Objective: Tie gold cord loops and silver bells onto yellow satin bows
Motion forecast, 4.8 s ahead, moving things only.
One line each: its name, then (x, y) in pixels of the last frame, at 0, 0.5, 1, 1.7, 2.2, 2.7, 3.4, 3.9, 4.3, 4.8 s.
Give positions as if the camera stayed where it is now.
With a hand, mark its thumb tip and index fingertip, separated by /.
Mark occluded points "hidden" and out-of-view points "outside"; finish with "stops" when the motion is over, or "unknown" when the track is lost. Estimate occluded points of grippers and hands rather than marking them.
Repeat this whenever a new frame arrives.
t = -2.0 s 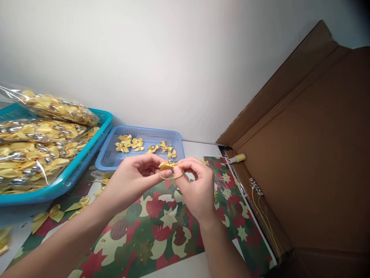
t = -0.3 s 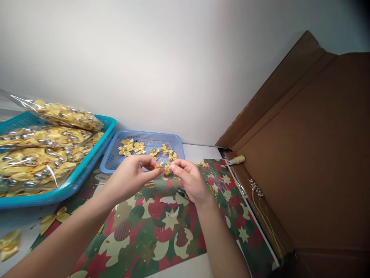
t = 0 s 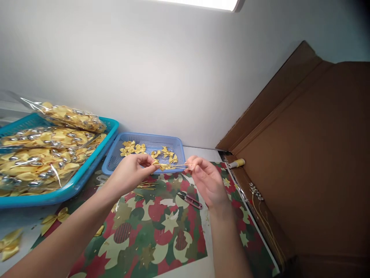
yellow satin bow with silver bell: (156, 164) (152, 159) (147, 154) (160, 164) (166, 176) (168, 187) (165, 177) (159, 160) (143, 146) (160, 173)
needle threaded with gold cord: (175, 166) (170, 172) (167, 178) (189, 168) (191, 174) (204, 174) (206, 174) (186, 186) (166, 163) (168, 172)
left hand: (161, 165)/(153, 172) (153, 160)/(148, 166) (154, 152)/(145, 159) (162, 164)/(154, 170) (164, 180)/(160, 184) (168, 187)/(158, 188) (166, 179)/(160, 180) (161, 160)/(153, 162) (145, 148)/(136, 149) (158, 173)/(152, 176)
right hand: (194, 165)/(192, 174) (178, 183)/(182, 191) (174, 205)/(175, 212) (224, 161)/(220, 165) (224, 155)/(223, 159) (240, 151)/(245, 155) (246, 157)/(255, 164) (230, 177)/(234, 181) (185, 162)/(192, 167) (166, 169)/(173, 172)

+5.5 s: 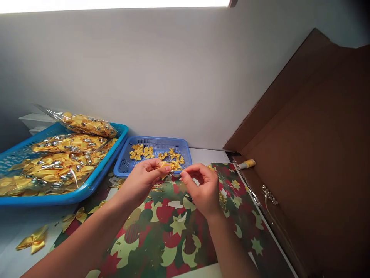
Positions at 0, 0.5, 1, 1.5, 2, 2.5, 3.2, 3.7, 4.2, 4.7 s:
left hand: (175, 169)/(161, 173) (175, 170)/(165, 171) (175, 170)/(168, 173) stops
right hand: (182, 172)/(182, 175) (186, 172)/(180, 175) (189, 173)/(182, 178) stops

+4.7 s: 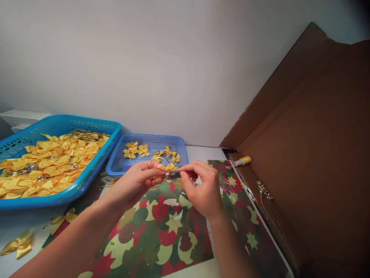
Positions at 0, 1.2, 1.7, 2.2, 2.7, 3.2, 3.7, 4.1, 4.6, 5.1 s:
needle threaded with gold cord: (176, 171) (176, 170) (176, 170) (177, 171) (176, 168) (173, 169) (174, 169) (171, 170) (170, 171) (211, 180)
right hand: (185, 171)/(178, 176) (183, 170)/(176, 176) (182, 169)/(177, 174) (185, 169)/(176, 175) (180, 167)/(176, 172) (170, 168)/(171, 171) (179, 167)/(174, 165) (175, 168)/(170, 170) (177, 173)/(170, 174) (286, 201)/(292, 208)

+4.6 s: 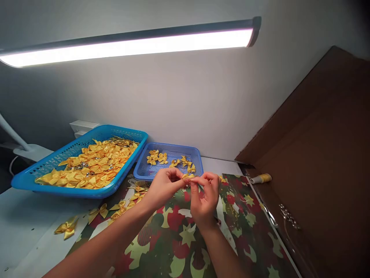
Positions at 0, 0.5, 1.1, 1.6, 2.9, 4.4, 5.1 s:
yellow satin bow with silver bell: (186, 178) (186, 175) (187, 179) (194, 197) (180, 216) stops
needle threaded with gold cord: (190, 180) (231, 192) (251, 194) (237, 226) (184, 220) stops
left hand: (194, 181)/(184, 183) (188, 176)/(179, 178) (190, 181)/(180, 182) (195, 202)/(187, 198) (182, 216)/(180, 214) (181, 217)/(178, 216) (182, 213)/(172, 217)
right hand: (196, 182)/(190, 182) (312, 221)/(318, 228) (355, 226)/outside (299, 207)/(285, 202) (188, 222)/(183, 226) (186, 222)/(181, 227) (185, 223)/(180, 228)

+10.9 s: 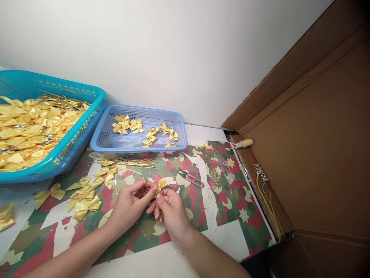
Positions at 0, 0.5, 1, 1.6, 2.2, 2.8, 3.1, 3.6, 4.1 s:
right hand: (156, 190)/(156, 199) (157, 187)/(157, 196) (159, 187)/(160, 194) (162, 192)/(157, 194) (165, 190)/(160, 199) (164, 186)/(159, 184) (166, 187)/(158, 189) (168, 186)/(161, 190) (164, 188)/(160, 190)

